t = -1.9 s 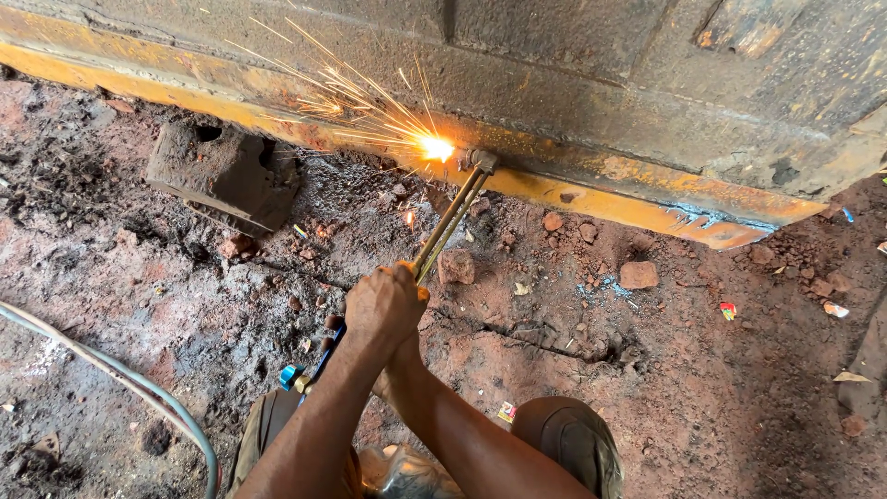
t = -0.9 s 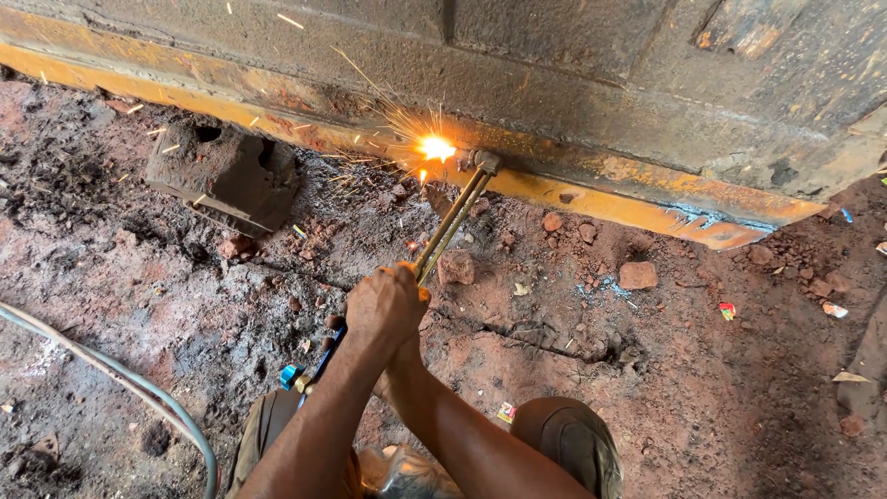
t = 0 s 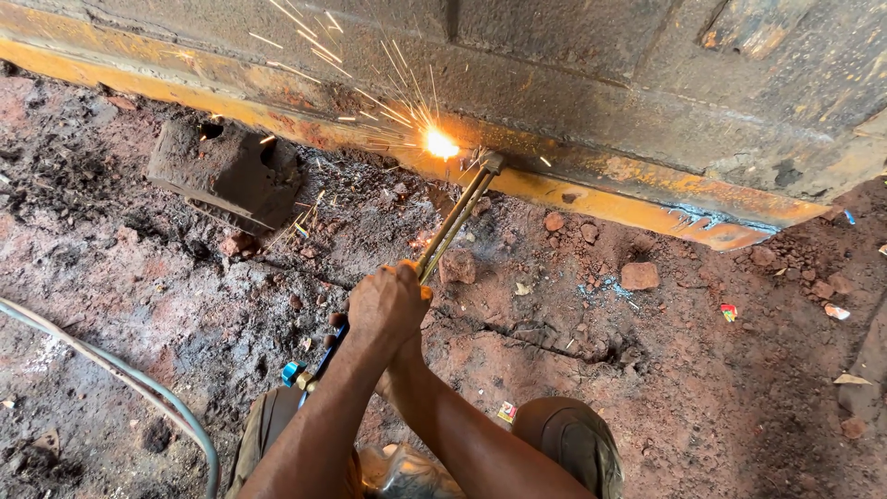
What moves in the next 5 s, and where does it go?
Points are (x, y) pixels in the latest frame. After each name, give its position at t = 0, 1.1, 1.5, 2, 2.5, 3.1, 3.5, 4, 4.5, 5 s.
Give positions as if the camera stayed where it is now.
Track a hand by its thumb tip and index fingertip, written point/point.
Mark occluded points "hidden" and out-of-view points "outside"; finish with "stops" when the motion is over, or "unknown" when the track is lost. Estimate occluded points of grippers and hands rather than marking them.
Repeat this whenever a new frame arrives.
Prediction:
left hand: (412, 290)/(402, 289) (411, 269)/(410, 269) (408, 276)/(403, 279) (412, 285)/(397, 284) (411, 278)/(399, 272) (410, 288)/(398, 284) (412, 290)/(394, 286) (416, 288)/(396, 281) (415, 285)/(400, 273) (414, 294)/(395, 286)

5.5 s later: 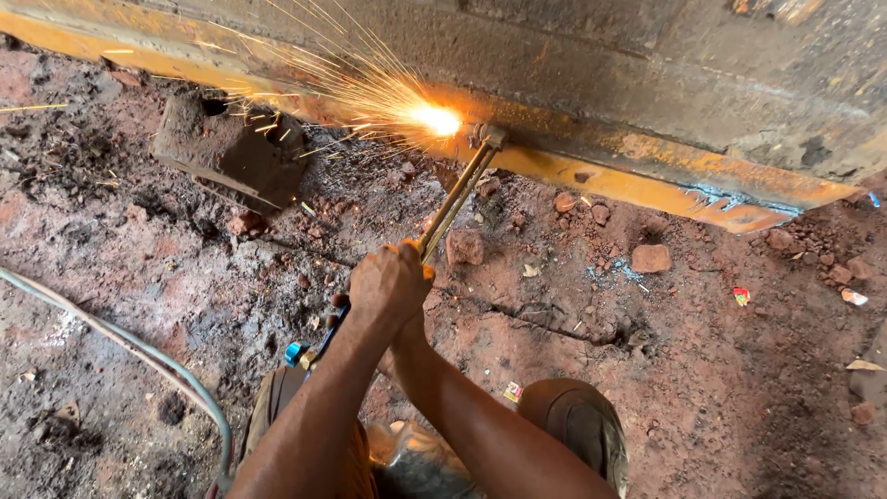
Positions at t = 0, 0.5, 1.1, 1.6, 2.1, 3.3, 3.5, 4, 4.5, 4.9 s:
brass gas cutting torch: (434, 229) (433, 229) (435, 230) (397, 208) (431, 224) stops
left hand: (420, 274)/(401, 269) (421, 271)/(402, 266) (414, 261)/(408, 257) (386, 263)/(375, 258) (418, 267)/(400, 265) (414, 265)/(400, 265) (415, 266)/(399, 266) (419, 272)/(399, 269) (416, 261)/(402, 266) (418, 269)/(401, 269)
right hand: (406, 253)/(351, 280) (406, 258)/(362, 274) (395, 253)/(352, 274) (364, 254)/(321, 287) (403, 255)/(352, 274) stops

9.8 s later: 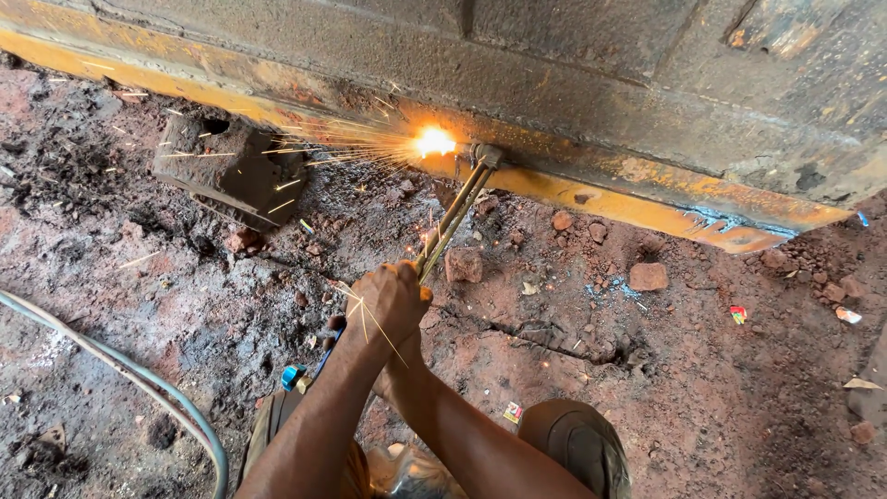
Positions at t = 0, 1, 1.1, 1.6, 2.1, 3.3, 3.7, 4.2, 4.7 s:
right hand: (411, 279)/(362, 295) (410, 280)/(360, 297) (411, 280)/(360, 296) (410, 277)/(359, 294) (408, 273)/(353, 293) (403, 279)/(361, 296) (398, 277)/(350, 297) (404, 281)/(373, 294) (394, 276)/(344, 295)

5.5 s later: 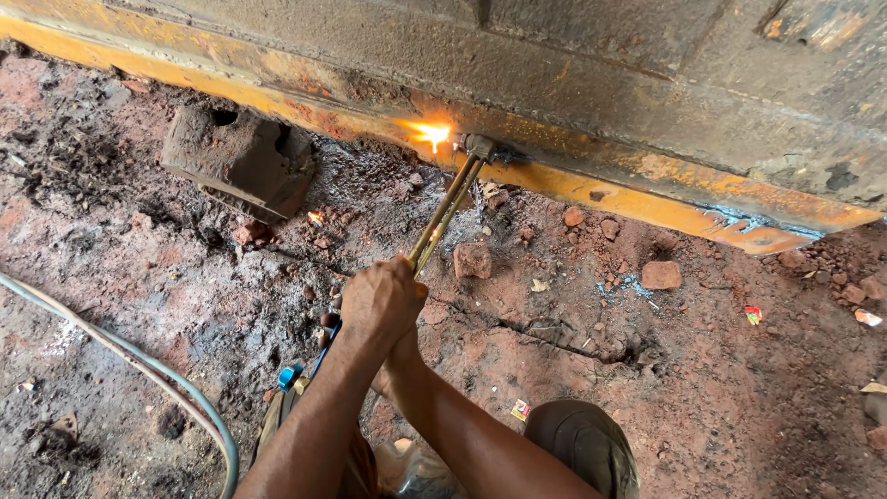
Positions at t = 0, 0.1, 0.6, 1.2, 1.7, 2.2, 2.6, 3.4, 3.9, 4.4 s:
brass gas cutting torch: (427, 243) (427, 244) (429, 243) (429, 244) (427, 243) (425, 242) (425, 242) (426, 243) (421, 255) (417, 258)
left hand: (415, 282)/(396, 280) (412, 275)/(399, 286) (417, 288)/(397, 285) (414, 282)/(398, 282) (412, 273)/(398, 279) (410, 279)/(397, 284) (410, 272)/(398, 283) (408, 282)/(395, 278) (412, 307)/(391, 285) (382, 339)/(369, 288)
right hand: (403, 273)/(350, 293) (403, 273)/(349, 293) (407, 273)/(351, 293) (409, 267)/(350, 290) (403, 270)/(352, 289) (392, 280)/(347, 297) (389, 283)/(347, 298) (384, 282)/(346, 290) stops

